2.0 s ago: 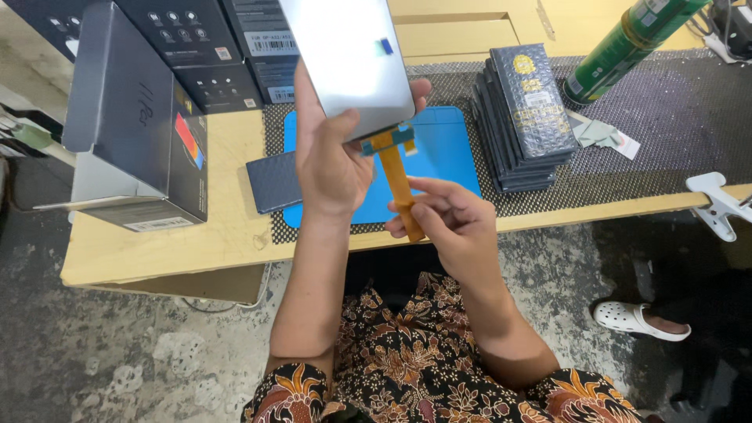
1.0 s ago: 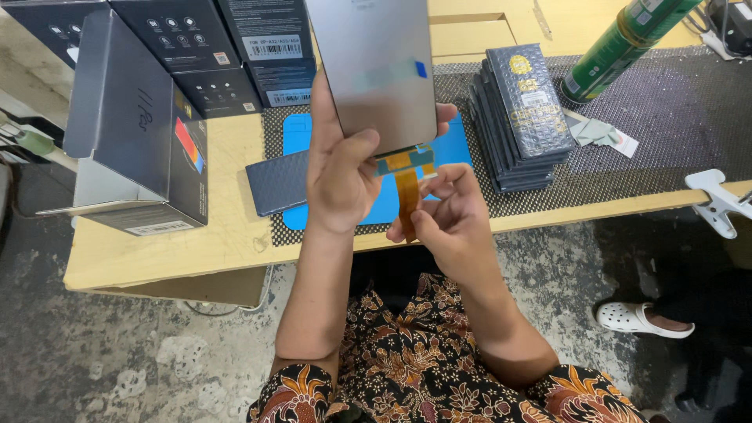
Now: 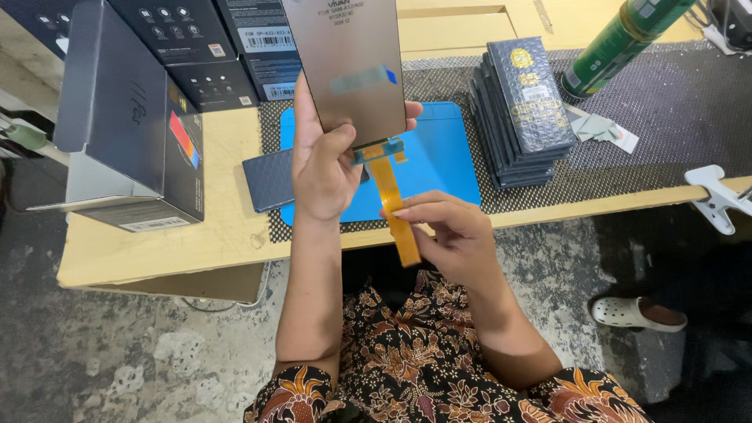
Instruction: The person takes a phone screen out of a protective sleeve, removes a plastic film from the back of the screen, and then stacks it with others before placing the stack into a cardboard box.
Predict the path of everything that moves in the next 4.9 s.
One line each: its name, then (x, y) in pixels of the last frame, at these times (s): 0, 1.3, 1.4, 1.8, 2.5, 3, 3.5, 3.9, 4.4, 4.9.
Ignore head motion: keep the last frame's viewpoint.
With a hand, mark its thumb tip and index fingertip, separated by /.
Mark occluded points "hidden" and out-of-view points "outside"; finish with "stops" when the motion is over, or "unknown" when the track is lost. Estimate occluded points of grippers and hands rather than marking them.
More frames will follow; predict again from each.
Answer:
phone screen with orange flex cable: (350, 61) (351, 68) (350, 72) (345, 77) (346, 77) (348, 80) (371, 90) (377, 96) (381, 101) (398, 80)
left hand: (354, 123)/(328, 53) (360, 142)/(340, 82) (358, 142)/(339, 84) (351, 143)/(334, 89) (351, 143)/(331, 87) (351, 144)/(336, 89) (373, 190)/(354, 114) (404, 201)/(365, 114) (404, 198)/(367, 115) (396, 162)/(382, 107)
right hand: (409, 220)/(397, 216) (401, 193)/(401, 192) (405, 183)/(407, 178) (387, 206)/(400, 196) (376, 209)/(395, 200) (379, 206)/(390, 199) (390, 159)/(395, 154) (554, 184)/(438, 143) (409, 137)/(412, 104) (399, 129)/(389, 120)

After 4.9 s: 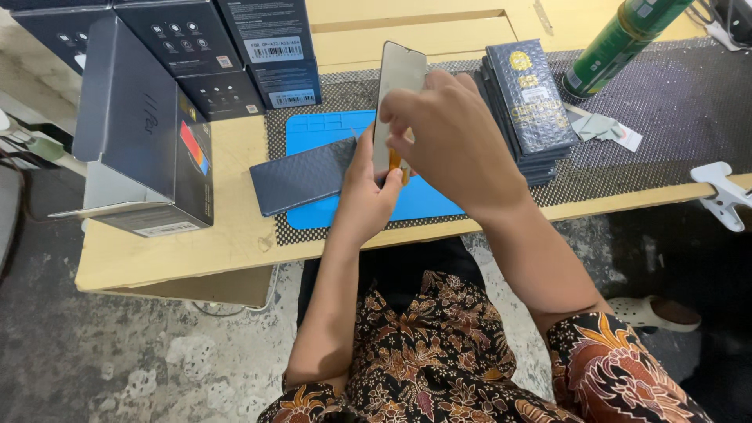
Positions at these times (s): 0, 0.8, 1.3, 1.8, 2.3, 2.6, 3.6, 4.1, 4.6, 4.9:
phone screen with orange flex cable: (397, 88) (374, 105) (361, 105) (365, 119) (412, 137) (429, 149) (438, 221) (408, 147) (398, 130) (400, 138)
left hand: (397, 168)/(383, 115) (381, 159)/(358, 113) (384, 181)/(346, 121) (386, 195)/(355, 130) (410, 207)/(420, 160) (426, 227)/(439, 166) (410, 282)/(424, 245) (403, 214)/(397, 161) (407, 212)/(368, 127) (421, 209)/(399, 137)
right hand: (398, 135)/(388, 127) (403, 124)/(385, 135) (420, 151)/(402, 149) (387, 218)/(439, 136) (416, 239)/(432, 184) (435, 273)/(439, 224) (479, 225)/(447, 180) (463, 131)/(442, 87) (422, 121)/(449, 75) (416, 133)/(432, 96)

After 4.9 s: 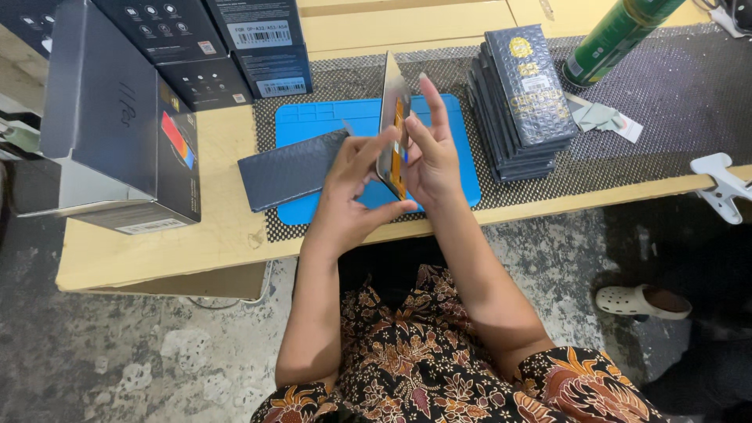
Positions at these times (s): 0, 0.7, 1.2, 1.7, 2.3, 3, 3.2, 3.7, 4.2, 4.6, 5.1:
phone screen with orange flex cable: (394, 127) (395, 138) (398, 162) (386, 194) (403, 117) (385, 95) (393, 96) (401, 96) (366, 110) (365, 140) (401, 158)
clear protective film with yellow label: hidden hidden hidden hidden hidden (388, 92) (394, 94) (402, 95) (376, 158) (379, 224) (403, 244)
left hand: (415, 202)/(392, 126) (434, 216)/(442, 198) (420, 194)/(428, 178) (374, 177)/(378, 163) (401, 184)/(388, 138) (369, 162)/(364, 135) (373, 171)/(376, 144) (372, 174)/(354, 134) (304, 168)/(275, 152) (289, 196)/(258, 176) (302, 233)/(266, 206)
right hand: (410, 121)/(427, 82) (398, 132)/(403, 88) (394, 147)/(394, 91) (382, 174)/(368, 111) (429, 82)/(465, 17) (451, 40)/(447, 38) (458, 34)/(456, 31) (467, 68)/(467, 64) (444, 163)/(444, 167) (457, 202)/(456, 200) (493, 211)/(490, 210)

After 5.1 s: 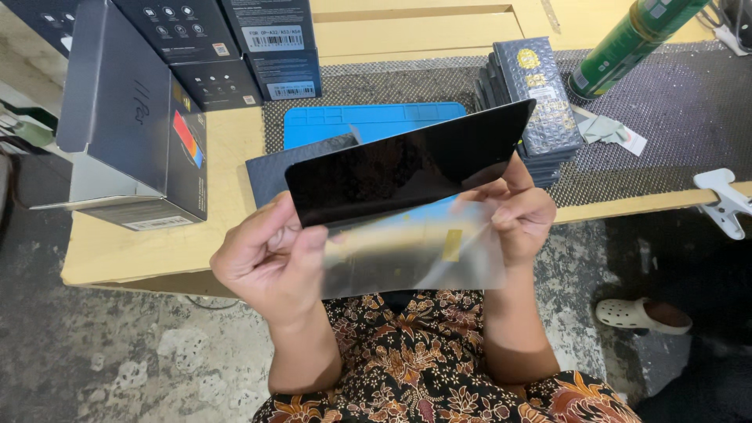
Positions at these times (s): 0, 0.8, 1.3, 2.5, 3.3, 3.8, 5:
phone screen with orange flex cable: (409, 165) (410, 178) (411, 176) (400, 151) (384, 141) (374, 150) (361, 167)
clear protective film with yellow label: (409, 249) (395, 268) (394, 269) (401, 234) (394, 182) (376, 151) (363, 167)
left hand: (310, 235)/(275, 208) (297, 233)/(269, 210) (305, 233)/(272, 205) (314, 208)/(289, 180) (328, 179)/(308, 133) (319, 167)/(316, 139) (302, 163)/(304, 141)
right hand: (498, 219)/(495, 219) (504, 252)/(500, 247) (506, 257)/(500, 250) (493, 217)/(489, 211) (474, 169)/(473, 170) (453, 159)/(452, 154) (433, 179)/(433, 179)

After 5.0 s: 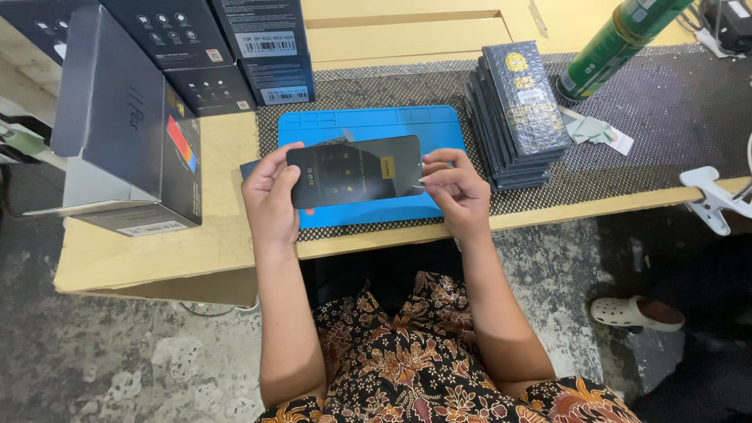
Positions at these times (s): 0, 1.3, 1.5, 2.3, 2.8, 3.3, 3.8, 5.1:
phone screen with orange flex cable: (355, 172) (381, 181) (381, 183) (388, 182) (385, 191) (381, 185) (364, 154) (332, 106)
clear protective film with yellow label: (357, 172) (381, 169) (381, 170) (389, 169) (395, 181) (384, 188) (366, 155) (334, 104)
left hand: (296, 168)/(299, 147) (320, 178)/(325, 161) (321, 179)/(324, 170) (328, 179)/(332, 167) (330, 184)/(334, 172) (318, 178)/(322, 168) (304, 166)/(307, 153) (300, 160)/(286, 143)
right hand: (426, 183)/(427, 182) (453, 158)/(448, 159) (453, 157)/(448, 157) (462, 156)/(458, 159) (473, 169)/(470, 175) (460, 209)/(453, 211) (468, 197)/(459, 202) (404, 172)/(389, 162)

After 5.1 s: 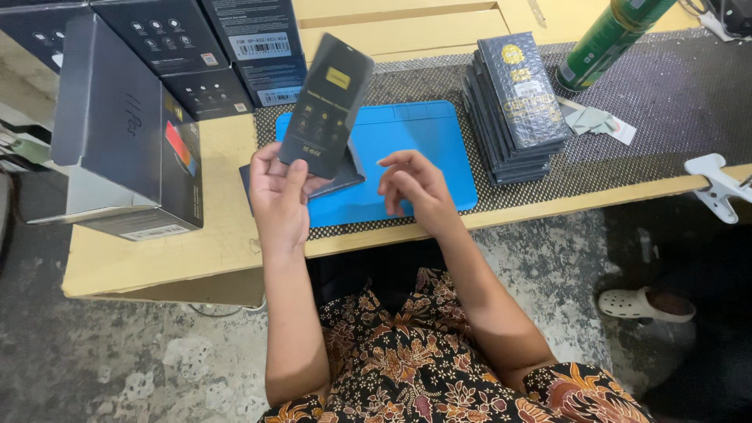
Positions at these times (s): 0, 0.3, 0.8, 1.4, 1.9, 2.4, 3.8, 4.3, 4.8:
phone screen with orange flex cable: (327, 106) (370, 120) (377, 124) (347, 134) (343, 140) (373, 137) (427, 139) (430, 102) (415, 72)
dark bubble-wrap sleeve: (329, 176) (329, 176) (329, 176) (329, 176) (329, 176) (329, 176) (269, 185) (311, 163) (336, 131)
clear protective film with yellow label: (328, 103) (370, 117) (377, 122) hidden hidden hidden (430, 138) (433, 101) (417, 70)
left hand: (296, 161)/(282, 144) (358, 177)/(332, 141) (379, 182)/(350, 136) (352, 172)/(346, 132) (350, 181)/(340, 141) (358, 183)/(360, 146) (355, 198)/(360, 137) (347, 184)/(358, 110) (378, 148)/(355, 69)
right hand: (400, 169)/(386, 160) (396, 178)/(384, 151) (396, 175)/(387, 153) (381, 185)/(369, 164) (387, 181)/(395, 152) (390, 186)/(392, 141) (425, 150)/(433, 116) (423, 117)/(418, 92) (400, 90)/(390, 82)

